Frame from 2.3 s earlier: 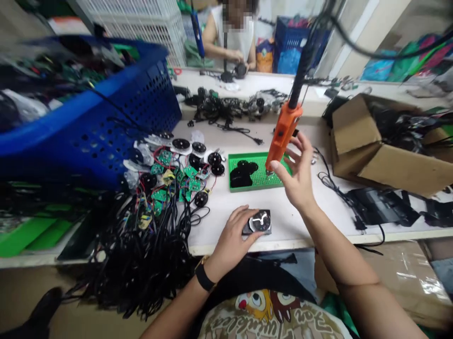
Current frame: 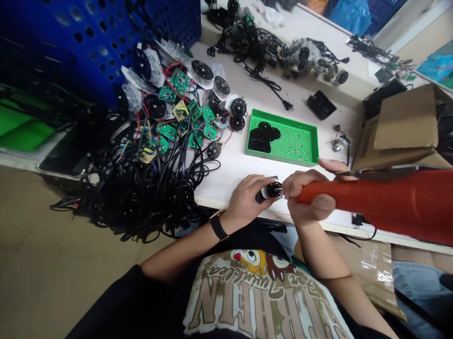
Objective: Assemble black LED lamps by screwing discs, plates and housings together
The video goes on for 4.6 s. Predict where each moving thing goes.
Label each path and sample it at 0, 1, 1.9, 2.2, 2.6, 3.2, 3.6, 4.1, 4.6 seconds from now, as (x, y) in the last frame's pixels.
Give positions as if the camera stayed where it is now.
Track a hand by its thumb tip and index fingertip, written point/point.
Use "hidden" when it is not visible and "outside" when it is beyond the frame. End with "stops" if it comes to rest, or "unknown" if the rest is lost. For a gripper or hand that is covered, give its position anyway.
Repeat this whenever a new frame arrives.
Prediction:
orange electric screwdriver: (382, 200) (408, 155) (406, 160) (405, 169) (403, 167) (363, 164) (333, 170) (372, 174) (391, 172)
black round disc: (274, 189) (265, 143) hidden hidden hidden hidden hidden hidden hidden
white LED plate with motor: (267, 192) (272, 189) (272, 189) (272, 190) (272, 191) (270, 194) (275, 197) (263, 207) (271, 184)
black rectangular housing: (269, 186) (268, 191) (268, 191) (270, 190) (272, 188) (279, 191) (279, 191) (279, 191) (275, 188)
left hand: (277, 196)/(277, 181) (271, 154)/(265, 138) (270, 182)/(271, 170) (276, 200)/(277, 182) (274, 199)/(274, 184) (276, 206)/(272, 185) (286, 220)/(288, 184) (265, 217)/(273, 193) (275, 185)/(271, 184)
right hand: (325, 196)/(313, 167) (353, 163)/(351, 144) (343, 171)/(339, 163) (341, 178)/(334, 178) (346, 175)/(345, 164) (307, 172)/(308, 182) (282, 194)/(285, 175) (304, 187)/(309, 179) (316, 183)/(324, 175)

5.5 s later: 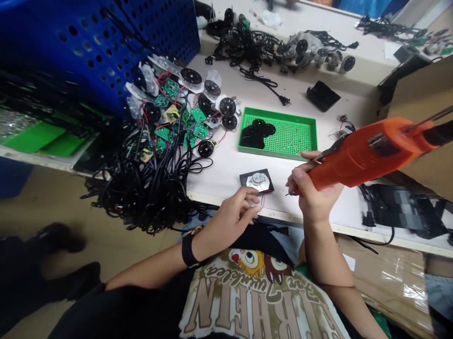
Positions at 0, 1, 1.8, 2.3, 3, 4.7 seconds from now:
orange electric screwdriver: (368, 155) (359, 207) (344, 156) (342, 151) (340, 142) hidden
left hand: (257, 205)/(259, 196) (259, 189)/(270, 182) (258, 185)/(255, 166) (257, 185)/(256, 171) stops
right hand: (293, 168)/(301, 165) (277, 194)/(292, 171) (276, 158)/(286, 147) (271, 154)/(280, 148) (269, 151)/(280, 147) unknown

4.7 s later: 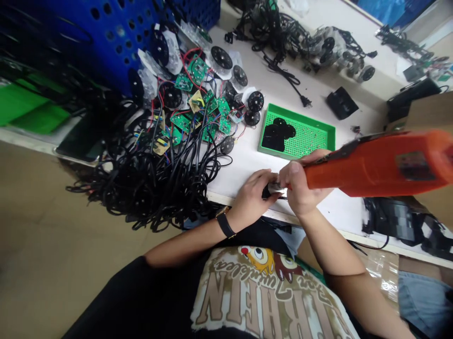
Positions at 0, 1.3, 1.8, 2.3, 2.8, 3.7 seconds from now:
orange electric screwdriver: hidden (389, 166) (413, 162) outside outside (446, 162)
white LED plate with motor: (274, 186) (283, 186) (283, 187) (287, 187) (280, 187) (277, 186)
black rectangular housing: (270, 188) (282, 187) (281, 187) (284, 186) (277, 186) (275, 186)
left hand: (277, 192)/(278, 179) (281, 187)/(284, 181) (280, 189)/(285, 180) (288, 198)/(289, 202) (274, 207)/(282, 206) (275, 208)/(278, 211)

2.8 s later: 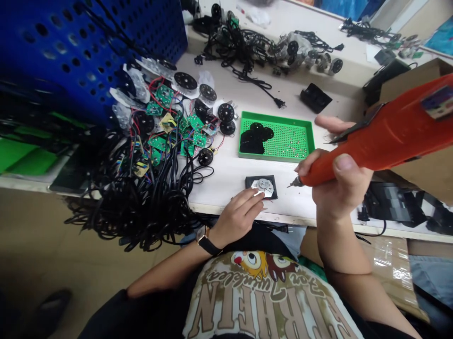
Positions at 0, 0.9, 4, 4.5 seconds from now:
orange electric screwdriver: (382, 139) (373, 141) hidden hidden
black rectangular housing: (261, 187) (260, 187) (255, 180) (255, 183)
right hand: (334, 155)/(329, 136) (314, 162)/(320, 140) unknown

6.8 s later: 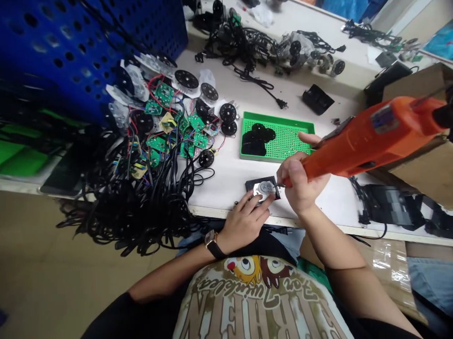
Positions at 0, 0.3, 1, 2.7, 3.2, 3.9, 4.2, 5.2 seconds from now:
orange electric screwdriver: (365, 139) (358, 144) (355, 146) (307, 155) (360, 153) (295, 157) (376, 143) (368, 181)
left hand: (264, 213)/(266, 213) (264, 214)/(267, 214) (263, 214)/(267, 213) (263, 213)/(267, 213) (263, 213)/(265, 214) (261, 212)/(266, 213) (262, 213)/(265, 214) (254, 208)/(259, 205)
right hand: (289, 161)/(297, 139) (286, 162)/(291, 148) (290, 163)/(294, 148) (263, 170)/(269, 165) (297, 161)/(304, 149) (259, 174)/(268, 166) (305, 155)/(306, 145) (282, 184)/(283, 174)

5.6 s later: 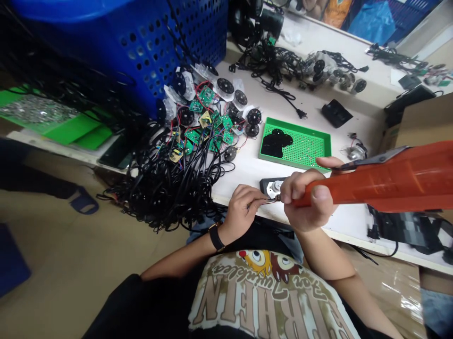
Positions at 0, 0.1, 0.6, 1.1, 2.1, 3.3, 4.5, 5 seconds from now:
orange electric screwdriver: (382, 184) (387, 185) (383, 190) (318, 202) (335, 149) (316, 164) (368, 213) hidden
left hand: (265, 197)/(268, 200) (264, 197)/(267, 200) (266, 200)/(268, 203) (272, 207)/(270, 213) (274, 212)/(276, 212) (271, 212)/(277, 212) (277, 211)/(279, 210) (275, 211)/(283, 208)
right hand: (316, 185)/(311, 182) (321, 185)/(314, 183) (317, 191)/(322, 171) (319, 201)/(323, 173) (274, 169)/(277, 179) (276, 170)/(279, 175) (331, 208)/(334, 183) unknown

